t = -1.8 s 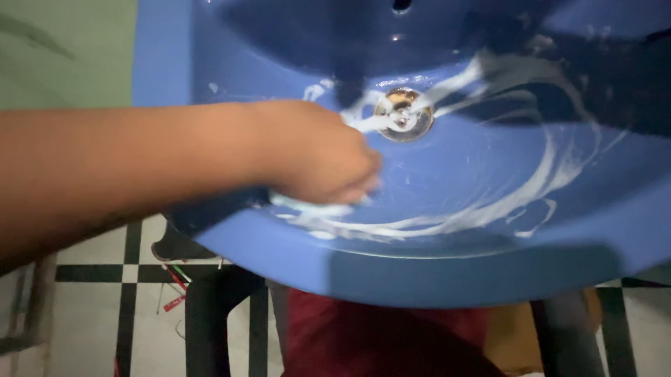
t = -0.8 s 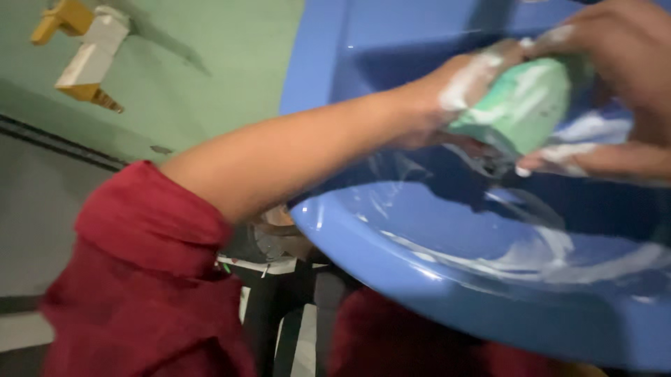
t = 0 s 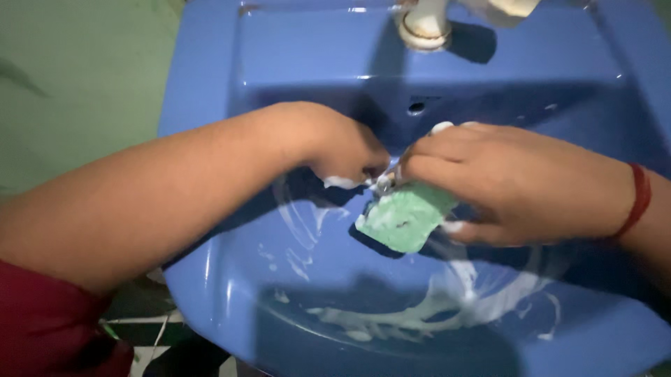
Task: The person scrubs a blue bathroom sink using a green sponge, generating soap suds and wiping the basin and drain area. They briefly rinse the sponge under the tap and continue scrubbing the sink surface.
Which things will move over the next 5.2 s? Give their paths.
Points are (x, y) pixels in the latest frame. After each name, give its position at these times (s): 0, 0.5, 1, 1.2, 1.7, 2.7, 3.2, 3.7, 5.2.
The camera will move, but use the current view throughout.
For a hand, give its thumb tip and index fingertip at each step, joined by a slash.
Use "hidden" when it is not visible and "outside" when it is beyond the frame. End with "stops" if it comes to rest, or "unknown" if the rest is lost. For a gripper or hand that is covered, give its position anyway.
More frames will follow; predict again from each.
green sponge: (405, 217) (404, 208) (387, 214) (388, 209) (396, 206) (392, 207) (397, 202) (403, 201) (392, 222)
left hand: (365, 181)/(377, 177) (351, 186)/(346, 186) (345, 185)/(350, 184) (346, 185)/(352, 170) (378, 201)/(378, 176) unknown
right hand: (447, 236)/(400, 174) (431, 224)/(388, 172) (433, 227)/(392, 211) (430, 225)/(390, 194) (419, 221)/(411, 163) (413, 227)/(404, 167) (413, 228)/(390, 160) (417, 228)/(392, 178) (413, 252)/(369, 208)

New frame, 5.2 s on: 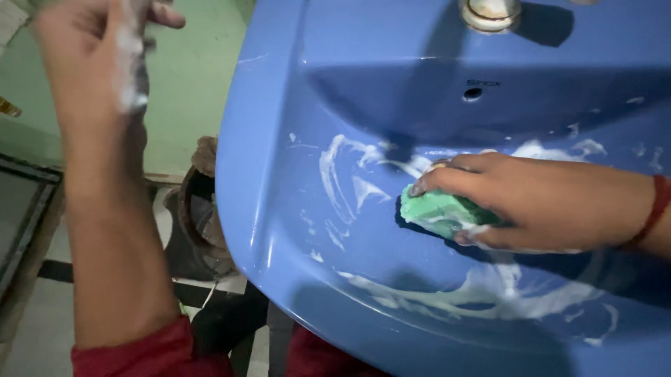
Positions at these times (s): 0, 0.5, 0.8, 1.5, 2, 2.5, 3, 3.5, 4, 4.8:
green sponge: (440, 210) (434, 211) (434, 211) (438, 198) (356, 139) (390, 164) (423, 188) (384, 198) (339, 209) (391, 199)
left hand: outside/(174, 4) (246, 120)/(255, 118) (242, 126)/(207, 99) (150, 42)/(161, 42) (345, 24)/(341, 49) (288, 52)/(281, 44) (278, 42)/(282, 60) (294, 13)/(311, 55) (305, 3)/(321, 56) (304, 11)/(322, 57)
right hand: (460, 244)/(417, 194) (456, 243)/(415, 193) (461, 241)/(416, 193) (470, 222)/(452, 173) (350, 149)/(383, 112) (397, 181)/(408, 141) (438, 192)/(439, 175) (558, 179)/(566, 153) (367, 229)/(341, 178) (412, 193)/(390, 179)

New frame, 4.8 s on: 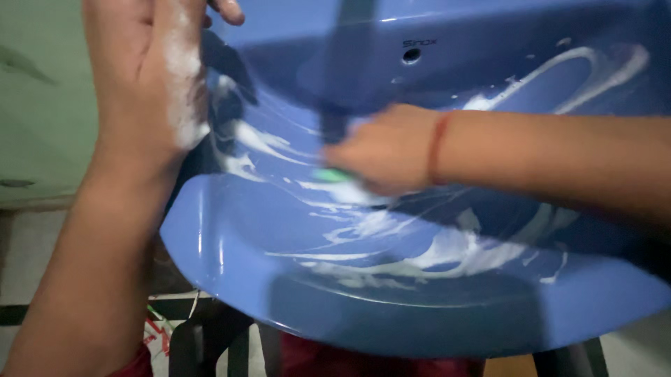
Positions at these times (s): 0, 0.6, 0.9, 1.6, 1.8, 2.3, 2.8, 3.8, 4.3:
green sponge: (341, 182) (218, 157) (231, 156) (258, 152) (265, 151) (429, 129) hidden hidden (466, 230)
left hand: outside/(227, 34) (173, 9)/(194, 33) (157, 57)/(166, 55) (156, 52)/(160, 53) (157, 50)/(162, 54) (150, 47)/(156, 59) (163, 37)/(169, 57) (161, 23)/(177, 60) (188, 19)/(218, 69)
right hand: (361, 173)/(338, 162) (235, 148)/(237, 94) (534, 225)/(527, 203) (410, 208)/(406, 191) (298, 182)/(292, 174) (394, 168)/(368, 142) (397, 215)/(399, 211) (384, 196)/(386, 179) (427, 217)/(410, 202)

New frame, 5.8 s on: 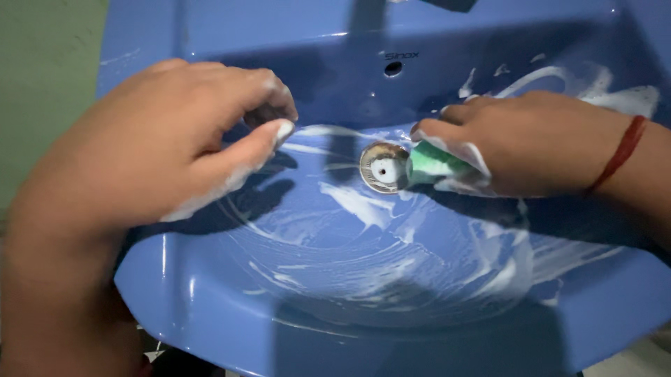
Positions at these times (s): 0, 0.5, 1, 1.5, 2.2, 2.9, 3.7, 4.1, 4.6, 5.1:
green sponge: (438, 163) (432, 145) (415, 149) (397, 157) (401, 148) (407, 181) (393, 165) (417, 117) (394, 156) (394, 161)
left hand: (273, 139)/(276, 121) (273, 143)/(277, 123) (276, 145)/(277, 124) (283, 138)/(286, 106) (274, 130)/(288, 92) (269, 131)/(290, 96) (274, 138)/(292, 99) (259, 138)/(293, 93) (256, 138)/(291, 95) (255, 140)/(295, 101)
right hand: (448, 189)/(418, 138) (453, 171)/(429, 108) (449, 169)/(416, 121) (432, 179)/(406, 157) (421, 149)/(415, 115) (423, 162)/(400, 158) (438, 183)/(391, 146) (440, 148)/(411, 96) (433, 173)/(380, 133) (428, 170)/(381, 137)

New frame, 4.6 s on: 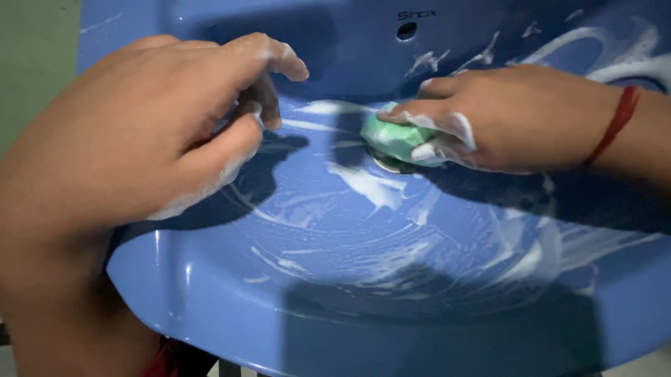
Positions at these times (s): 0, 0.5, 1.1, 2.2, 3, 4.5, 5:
green sponge: (401, 137) (400, 143) (412, 175) (461, 195) (435, 117) (447, 113) (431, 233)
left hand: (247, 122)/(283, 73) (246, 124)/(287, 79) (228, 129)/(278, 88) (249, 127)/(284, 91) (249, 126)/(285, 90) (250, 124)/(283, 95) (251, 127)/(282, 98)
right hand: (443, 154)/(386, 114) (438, 151)/(387, 117) (420, 205)/(359, 159) (486, 242)/(431, 202) (437, 145)/(422, 88) (460, 157)/(436, 79) (442, 281)/(392, 252)

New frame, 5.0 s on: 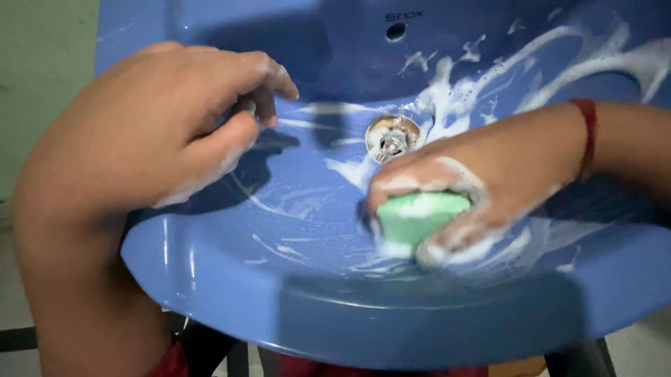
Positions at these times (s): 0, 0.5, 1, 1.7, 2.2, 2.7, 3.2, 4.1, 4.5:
green sponge: (419, 220) (429, 217) (440, 179) (391, 213) (394, 214) (413, 173) (440, 148) (501, 104) (498, 119)
left hand: (247, 120)/(276, 92) (246, 122)/(278, 94) (246, 118)/(278, 90) (240, 123)/(270, 93) (239, 128)/(266, 93) (230, 121)/(269, 89) (242, 119)/(275, 82) (239, 82)/(257, 55) (233, 86)/(248, 57)
right hand: (429, 265)/(382, 239) (447, 255)/(406, 224) (457, 224)/(426, 194) (410, 256)/(345, 212) (418, 265)/(350, 207) (454, 180)/(384, 172) (460, 184)/(427, 159) (513, 144)/(476, 46) (527, 160)/(494, 131)

